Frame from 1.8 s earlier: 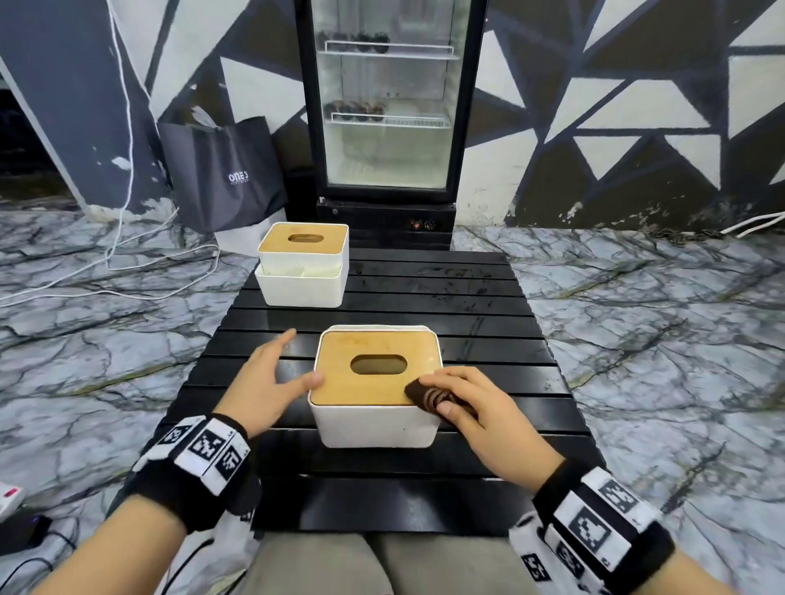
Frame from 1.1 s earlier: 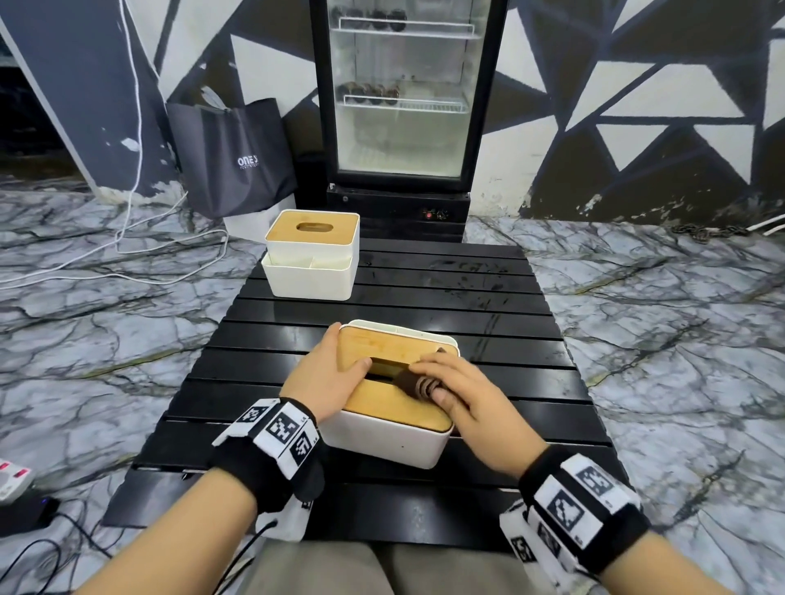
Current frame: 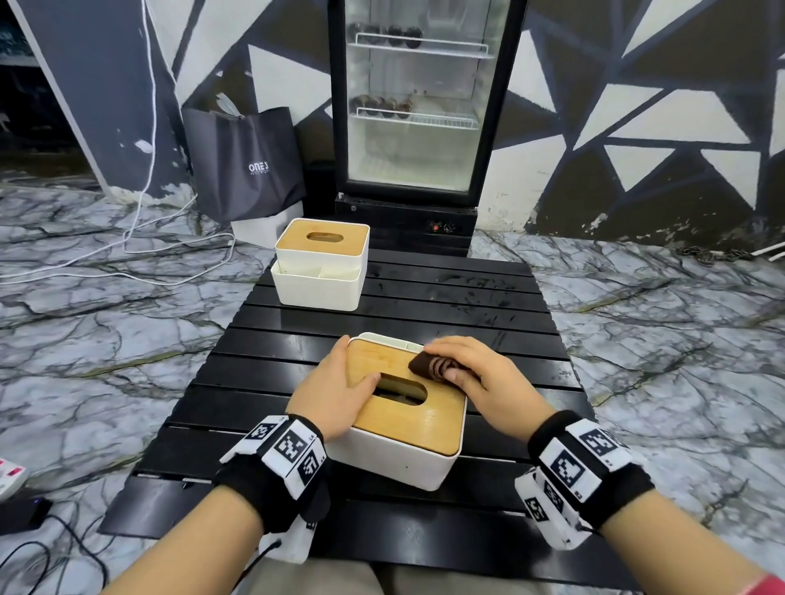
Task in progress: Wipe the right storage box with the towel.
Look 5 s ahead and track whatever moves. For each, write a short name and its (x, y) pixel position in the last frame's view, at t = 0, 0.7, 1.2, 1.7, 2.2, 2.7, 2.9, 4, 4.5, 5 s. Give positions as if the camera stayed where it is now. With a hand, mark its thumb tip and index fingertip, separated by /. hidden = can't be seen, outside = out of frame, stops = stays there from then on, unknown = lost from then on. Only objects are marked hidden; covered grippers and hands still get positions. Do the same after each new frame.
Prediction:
white storage box with wooden lid: (399, 409) (397, 411) (396, 413) (396, 413) (395, 412) (396, 412) (394, 411) (406, 425) (420, 420) (399, 393)
brown towel: (433, 366) (395, 360) (385, 358) (385, 359) (425, 402) (425, 425) (436, 403) (472, 393) (518, 396) (452, 370)
left hand: (378, 365)/(347, 327) (375, 372)/(347, 326) (377, 375)/(346, 330) (376, 374)/(346, 330) (371, 368)/(345, 332) (372, 370)/(372, 326) (372, 380)/(382, 356) (413, 471)/(419, 407) (427, 431)/(441, 386) (396, 351)/(412, 330)
right hand: (444, 372)/(420, 347) (427, 369)/(390, 350) (416, 368)/(378, 350) (414, 364)/(375, 351) (450, 414)/(408, 397) (428, 437)/(404, 418) (451, 416)/(419, 399) (469, 392)/(452, 371) (504, 383)/(502, 357) (446, 388)/(432, 348)

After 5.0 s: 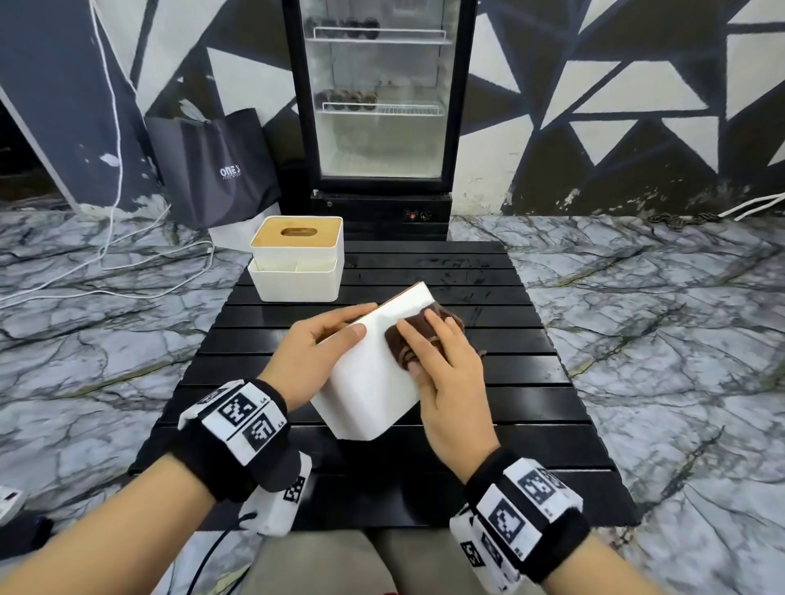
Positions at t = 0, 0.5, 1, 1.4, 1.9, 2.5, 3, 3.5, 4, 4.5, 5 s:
white storage box with wooden lid: (374, 366) (368, 363) (367, 361) (377, 369) (396, 366) (406, 369) (408, 371) (384, 371) (376, 376) (374, 371) (431, 317)
brown towel: (417, 336) (408, 326) (400, 325) (415, 305) (479, 389) (473, 434) (497, 430) stops
left hand: (367, 327)/(381, 307) (363, 328)/(376, 302) (359, 327)/(373, 300) (368, 331)/(378, 305) (424, 382)/(433, 353) (443, 411)/(446, 370) (381, 382)/(381, 341) (382, 393)/(391, 369) (338, 379)/(344, 349) (332, 413)/(331, 363) (404, 340)/(400, 302)
right hand: (419, 358)/(403, 322) (401, 342)/(383, 305) (395, 339)/(374, 302) (427, 316)/(408, 279) (484, 394)/(469, 360) (472, 437)/(458, 401) (382, 423)/(391, 384) (457, 369)/(437, 350) (394, 418)/(386, 377) (404, 416)/(394, 366) (475, 349)/(457, 308)

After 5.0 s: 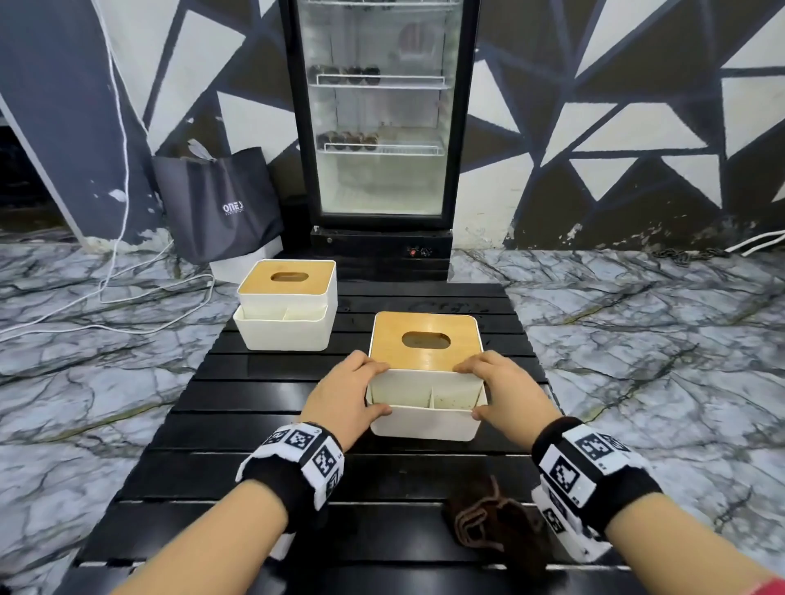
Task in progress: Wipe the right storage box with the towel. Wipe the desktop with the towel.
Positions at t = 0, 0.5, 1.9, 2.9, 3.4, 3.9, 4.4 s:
white storage box with wooden lid: (424, 374) (458, 314) (458, 305) stops
brown towel: (493, 525) (493, 525) (493, 525) (431, 454) (367, 430) (316, 469) (315, 464)
left hand: (395, 401)/(391, 357) (431, 332)/(427, 300) (428, 331)/(421, 289) (328, 490)/(317, 422) (303, 523)/(297, 423) stops
right hand: (473, 412)/(452, 365) (498, 342)/(489, 309) (485, 332)/(478, 298) (429, 474)/(411, 431) (389, 453)/(357, 410) (355, 483)/(304, 450) (354, 482)/(299, 451)

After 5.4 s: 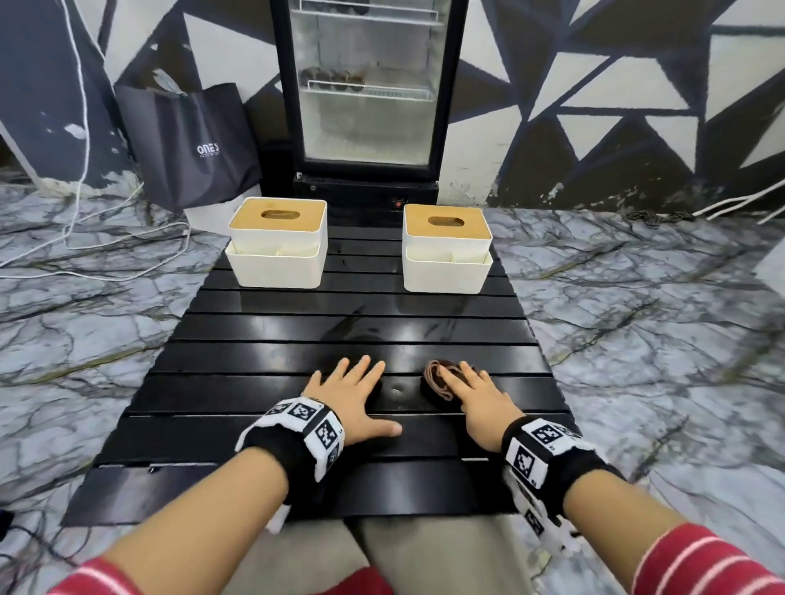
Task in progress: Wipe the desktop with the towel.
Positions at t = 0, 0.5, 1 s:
brown towel: (442, 379) (487, 416) (490, 421)
left hand: (404, 427)/(385, 358) (484, 483)/(460, 402) (489, 484)/(461, 404)
right hand: (480, 412)/(439, 365) (514, 442)/(485, 398) (510, 446)/(490, 402)

